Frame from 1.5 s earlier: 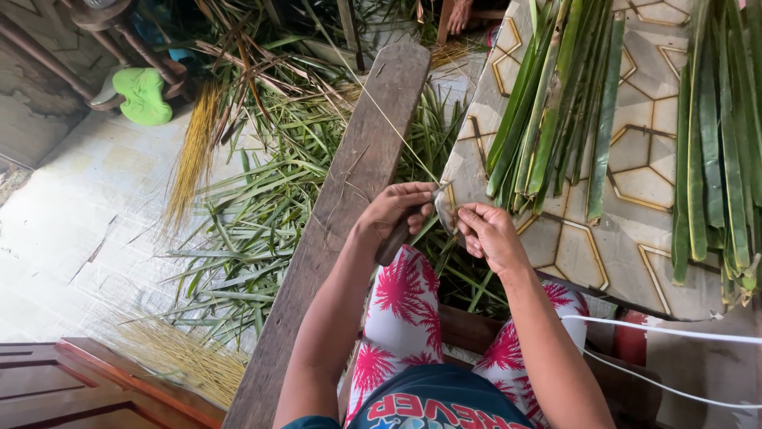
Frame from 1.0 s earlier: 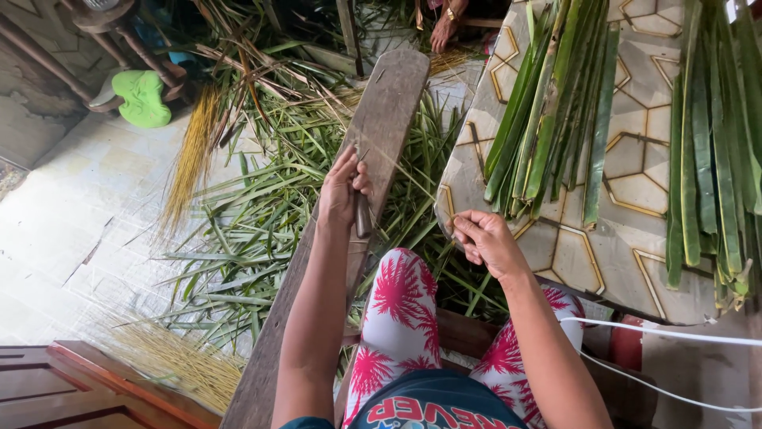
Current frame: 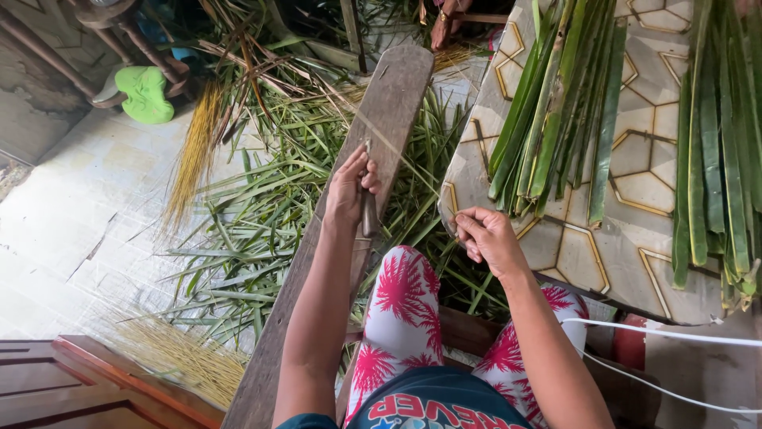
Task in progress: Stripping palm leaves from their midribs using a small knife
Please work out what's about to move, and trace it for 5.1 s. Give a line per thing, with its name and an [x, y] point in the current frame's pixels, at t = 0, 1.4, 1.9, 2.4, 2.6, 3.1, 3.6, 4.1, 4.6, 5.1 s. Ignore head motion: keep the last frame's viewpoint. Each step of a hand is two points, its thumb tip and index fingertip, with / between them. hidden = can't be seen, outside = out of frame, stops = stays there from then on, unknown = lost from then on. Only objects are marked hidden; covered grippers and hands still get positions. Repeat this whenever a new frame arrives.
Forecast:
small knife with dark handle: [368, 194] [375, 199] [410, 228] [384, 212] [365, 196] [382, 202] [386, 206] [424, 219] [414, 214] [426, 230]
thin pale palm midrib: [379, 135] [366, 135] [399, 95] [367, 113] [359, 133] [372, 130] [422, 114] [406, 94] [445, 175] [594, 145]
left hand: [369, 159]/[371, 147] [377, 163]/[378, 153] [436, 203]/[444, 195] [398, 176]/[404, 167] [365, 159]/[367, 148] [384, 178]/[386, 164] [399, 183]/[401, 176] [445, 194]/[441, 195] [437, 190]/[433, 194] [454, 215]/[456, 218]
right hand: [458, 217]/[452, 219] [450, 224]/[442, 227] [459, 212]/[449, 218] [451, 220]/[444, 228] [450, 223]/[443, 231] [450, 222]/[443, 225] [460, 216]/[451, 221] [452, 219]/[445, 222] [496, 391]/[479, 383] [701, 354]/[674, 323]

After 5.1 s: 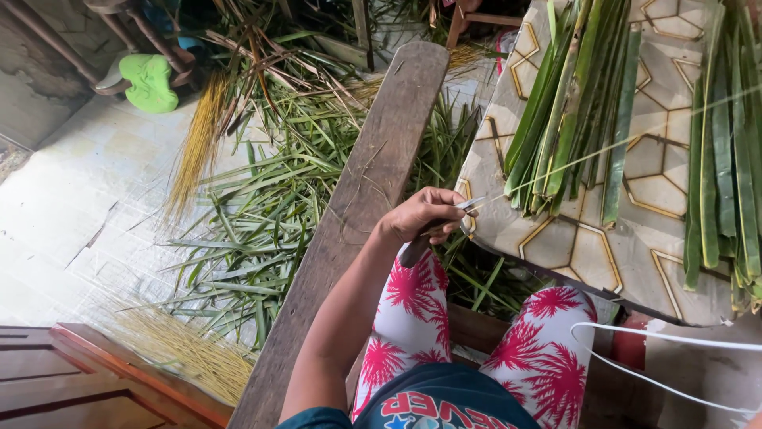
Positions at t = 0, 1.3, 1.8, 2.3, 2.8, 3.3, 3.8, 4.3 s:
small knife with dark handle: [435, 229] [440, 219] [436, 217] [434, 216] [420, 206] [424, 212] [421, 216] [413, 215]
thin pale palm midrib: [607, 149] hidden hidden [533, 318] [494, 268] [477, 261] [463, 223] [453, 202]
left hand: [464, 215]/[466, 218] [452, 194]/[458, 196] [445, 191]/[452, 194] [445, 189]/[456, 193] [427, 177]/[441, 164] [436, 184]/[445, 172] [438, 194]/[446, 183] [433, 194]/[443, 187]

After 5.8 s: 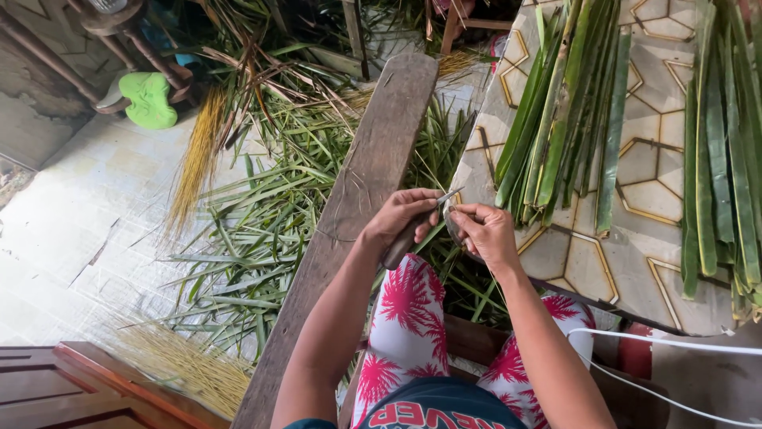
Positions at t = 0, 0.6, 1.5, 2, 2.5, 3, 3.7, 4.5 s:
small knife with dark handle: [416, 226] [414, 223] [412, 228] [387, 208] [407, 218] [384, 211] [390, 210] [381, 206]
thin pale palm midrib: [449, 207] [447, 206] [449, 203] [442, 192] [438, 193] [436, 200] stops
left hand: [435, 203]/[443, 192] [430, 197]/[439, 187] [433, 202]/[443, 191] [388, 173]/[392, 160] [424, 194]/[431, 184] [396, 179]/[402, 168] [401, 181]/[407, 170] [387, 172]/[391, 162]

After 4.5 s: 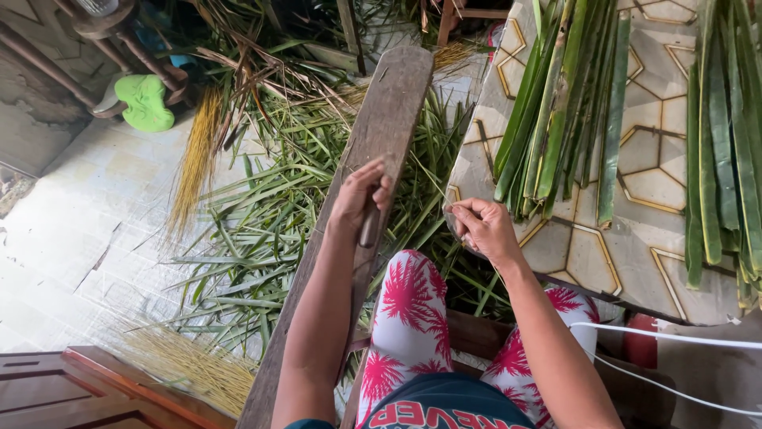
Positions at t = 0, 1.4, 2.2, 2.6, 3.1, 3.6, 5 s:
small knife with dark handle: [376, 203] [384, 205] [375, 210] [409, 210] [241, 272] [83, 329] [233, 271]
thin pale palm midrib: [426, 193] [427, 195] [427, 198] [437, 204] [381, 179] hidden hidden
left hand: [381, 169]/[385, 157] [391, 173]/[395, 164] [396, 194]/[400, 192] [434, 207]/[438, 195] [311, 164]/[311, 161] [99, 328]/[99, 339] [237, 243]/[243, 238]
right hand: [454, 209]/[448, 210] [451, 213]/[446, 216] [450, 207]/[447, 208] [446, 212]/[444, 210] [445, 212]/[444, 212] [438, 210]/[435, 218] [443, 213]/[441, 215]

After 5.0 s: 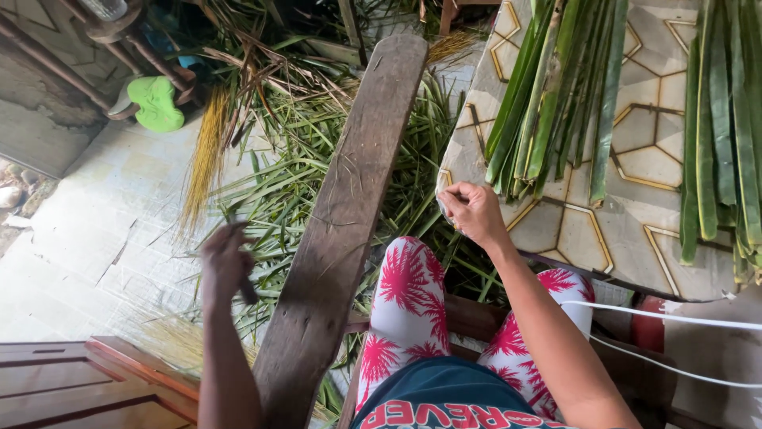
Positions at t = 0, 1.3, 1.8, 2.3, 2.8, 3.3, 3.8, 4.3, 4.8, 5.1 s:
small knife with dark handle: [238, 259] [411, 201] stops
bunch of green palm leaves: [724, 133] [724, 133] [734, 122] [733, 139] [730, 135] [718, 134] [697, 123] [666, 124] [664, 131] [666, 138]
left hand: [242, 231]/[247, 227] [417, 171]/[426, 173] [419, 170]/[429, 173] [413, 170]/[425, 172] [413, 169]/[426, 171] [417, 169]/[429, 173] stops
right hand: [441, 197]/[440, 200] outside [733, 152]/outside [714, 123]/outside [710, 125]/outside [695, 119]/outside [664, 131]/[743, 114] [637, 140]/[706, 119] [643, 125]/[711, 124] [746, 129]/[733, 153]

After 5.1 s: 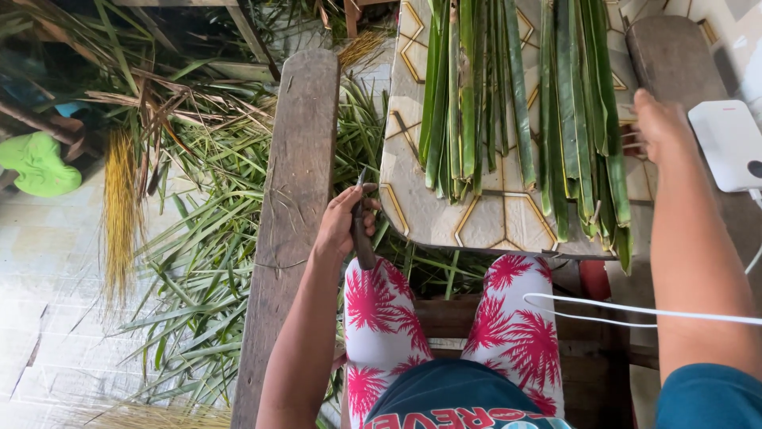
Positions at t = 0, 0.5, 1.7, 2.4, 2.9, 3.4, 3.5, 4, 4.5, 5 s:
small knife with dark handle: [360, 219] [360, 220] [359, 217] [383, 214] [362, 215] stops
single long green palm leaf: hidden hidden [561, 65] [332, 167] [344, 178] stops
left hand: [361, 187]/[374, 187] [362, 187]/[374, 188] [359, 181]/[368, 185] [399, 186]/[397, 195] [371, 187]/[377, 191] [366, 186]/[360, 198] [365, 186]/[371, 183] [366, 183]/[368, 185] [368, 184]/[369, 188] [369, 185]/[370, 191]
right hand: [638, 90]/[632, 113] [566, 124]/[576, 130] [577, 102]/[569, 113] [455, 205]/[441, 202] [750, 194]/[728, 156] [751, 373]/[733, 389] outside [441, 335]/[426, 324] [446, 321]/[427, 309] [451, 287]/[432, 274]

